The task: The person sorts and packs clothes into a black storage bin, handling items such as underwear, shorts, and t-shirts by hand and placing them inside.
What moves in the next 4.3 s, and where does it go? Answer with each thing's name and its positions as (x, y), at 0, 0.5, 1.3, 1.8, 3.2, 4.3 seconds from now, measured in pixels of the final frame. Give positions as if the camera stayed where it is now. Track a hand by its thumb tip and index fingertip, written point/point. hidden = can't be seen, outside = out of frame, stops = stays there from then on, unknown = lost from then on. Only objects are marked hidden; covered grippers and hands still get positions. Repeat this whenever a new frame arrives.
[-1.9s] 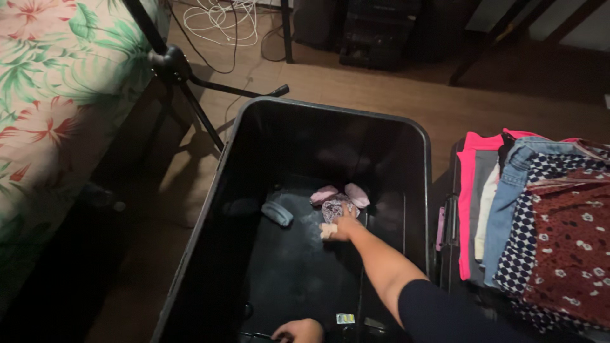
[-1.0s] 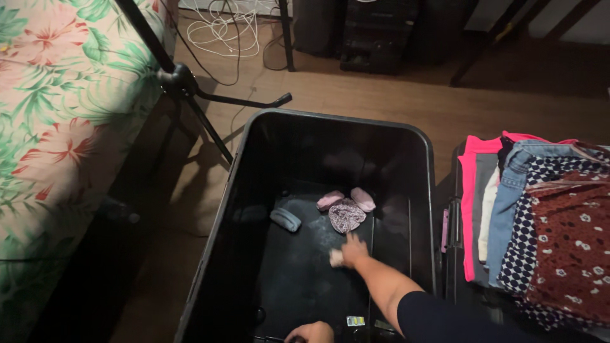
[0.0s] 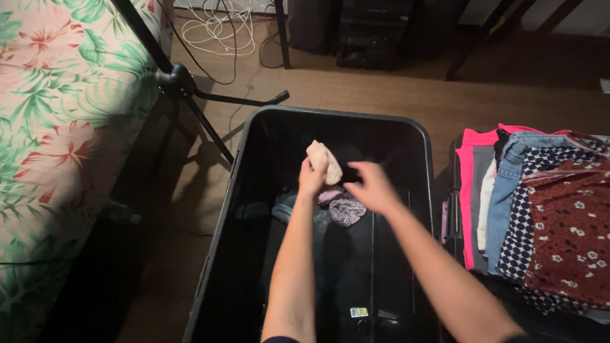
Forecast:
rolled beige underwear: (324, 162) (350, 155) (356, 173) stops
rolled light blue underwear: (282, 212) (282, 212) (282, 212) (282, 212) (292, 206) (291, 197)
left hand: (327, 162)/(316, 155) (344, 155)/(333, 157) (308, 204)/(285, 201) (319, 230)/(305, 211) (333, 204)/(307, 192) (302, 203)/(275, 203)
right hand: (350, 188)/(354, 166) (404, 241)/(405, 225) (413, 181)/(413, 164) (394, 205)/(389, 183) (395, 204)/(395, 189) (392, 194)/(392, 180)

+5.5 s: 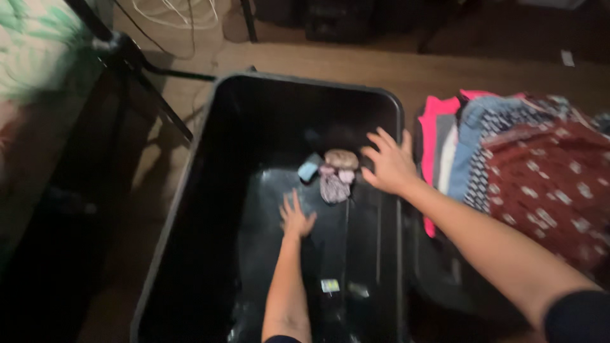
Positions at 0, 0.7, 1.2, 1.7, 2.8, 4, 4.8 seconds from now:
rust red floral top: (551, 186) (551, 186) (605, 184) outside (327, 322) outside outside
left hand: (318, 217)/(294, 191) (425, 217)/(404, 180) (597, 250)/(554, 214) (563, 211)/(563, 212) (281, 322)/(272, 291) outside/(361, 318) (542, 260)/(506, 228)
right hand: (366, 173)/(366, 155) outside outside outside (336, 249)/(332, 231) (577, 272)/(593, 243) (598, 227)/(556, 237)

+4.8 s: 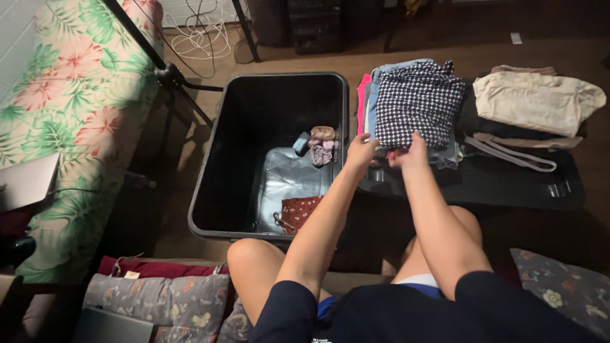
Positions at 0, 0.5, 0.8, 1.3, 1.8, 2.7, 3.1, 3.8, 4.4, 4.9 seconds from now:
navy and white checkered garment: (417, 105) (417, 106) (421, 109) (425, 120) (357, 145) (297, 166) (283, 198) (289, 196) (286, 221) (286, 221)
left hand: (377, 141)/(369, 133) (396, 121)/(377, 113) (402, 123)/(400, 122) (396, 133)/(395, 134) (331, 144)/(338, 138) (273, 169)/(260, 156) (274, 184)/(276, 167) (275, 195)/(272, 185) (266, 210)/(252, 191) (331, 163)/(308, 132)
right hand: (415, 126)/(399, 137) (411, 136)/(397, 141) (417, 140)/(392, 154) (438, 133)/(438, 130) (384, 153)/(385, 143) (326, 147)/(317, 148) (308, 166)/(295, 153) (321, 188)/(322, 171) (319, 199)/(313, 176) (397, 140)/(386, 150)

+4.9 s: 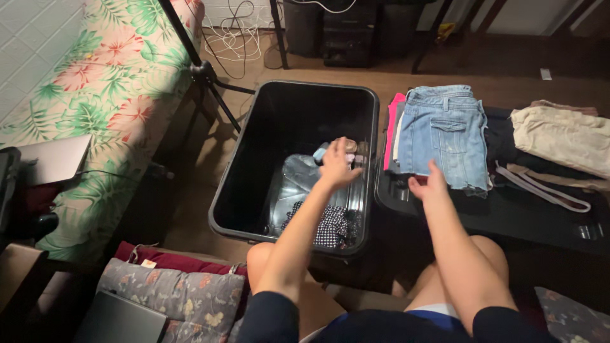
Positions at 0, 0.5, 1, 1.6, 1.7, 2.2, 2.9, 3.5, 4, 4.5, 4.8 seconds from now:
light blue denim shorts: (443, 136) (443, 136) (455, 133) (488, 118) (469, 117) (331, 202) (323, 189) stops
black garment: hidden hidden hidden (452, 120) (452, 120) (452, 120) (452, 120) (452, 120) (473, 129) (339, 175) (322, 189)
left hand: (360, 171)/(340, 138) (403, 167)/(386, 140) (423, 169)/(411, 153) (399, 119)/(416, 118) (378, 117)/(394, 114) (290, 190)/(291, 185) (294, 186)/(276, 175) (356, 189)/(351, 177) (372, 173)/(371, 165) (311, 164)/(326, 169) (294, 177)/(297, 176)
right hand: (429, 155)/(416, 164) (462, 148)/(450, 154) (476, 161)/(488, 173) (516, 122)/(521, 104) (499, 126)/(501, 105) (364, 182)/(366, 172) (356, 165)/(364, 153) (440, 155)/(428, 165) (445, 138)/(453, 131) (359, 166)/(354, 153) (351, 179)/(345, 170)

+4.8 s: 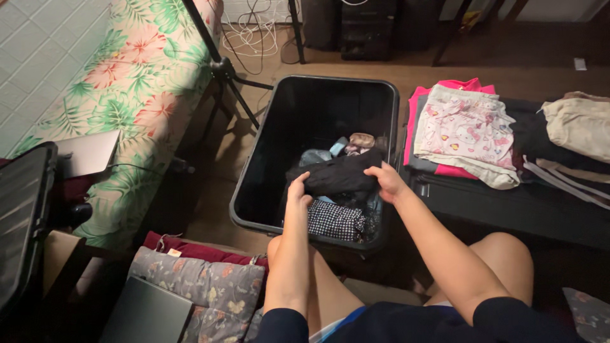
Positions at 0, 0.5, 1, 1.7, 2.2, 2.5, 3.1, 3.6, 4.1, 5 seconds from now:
black garment: (338, 177) (337, 195) (333, 191) (333, 181) (331, 194) (336, 218) stops
pink cartoon print shorts: (465, 131) (465, 131) (465, 131) (465, 131) (465, 131) (465, 131) (465, 131) (465, 131) (470, 121) (342, 167)
left hand: (309, 170)/(312, 169) (309, 179)/(301, 178) (308, 182)/(299, 178) (319, 175)/(325, 172) (311, 190)/(303, 185) (309, 218)/(296, 202) (364, 184)/(349, 164) (380, 192)/(372, 176) (369, 191)/(363, 179) (322, 156)/(328, 150)
right hand: (366, 171)/(361, 162) (365, 194)/(361, 184) (362, 205)/(373, 184) (350, 194)/(340, 197) (351, 196)/(356, 182) (352, 232)/(351, 218) (448, 150)/(443, 153) (467, 137)/(460, 142) (475, 121)/(469, 126) (363, 156)/(357, 146)

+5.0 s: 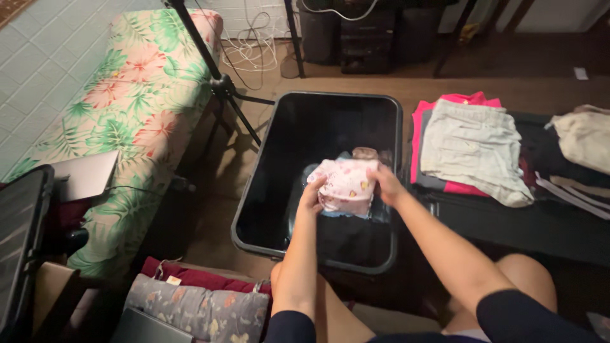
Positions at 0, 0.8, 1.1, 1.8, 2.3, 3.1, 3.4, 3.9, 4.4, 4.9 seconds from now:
pink cartoon print shorts: (345, 185) (341, 169) (334, 173) (339, 170) (338, 168) (345, 193) (346, 190) (363, 196) stops
left hand: (324, 174)/(331, 167) (337, 180)/(335, 163) (320, 178)/(320, 168) (322, 175)/(323, 165) (319, 173)/(319, 163) (330, 209)/(338, 195) (331, 221)/(333, 207) (347, 200)/(338, 179) (371, 201)/(354, 182) (380, 203)/(363, 181)
right hand: (367, 173)/(360, 164) (368, 168)/(360, 166) (361, 175)/(361, 166) (363, 174)/(366, 158) (362, 176)/(364, 157) (356, 226)/(357, 208) (352, 213)/(356, 201) (393, 170)/(390, 158) (478, 163)/(494, 152) (478, 177)/(496, 156)

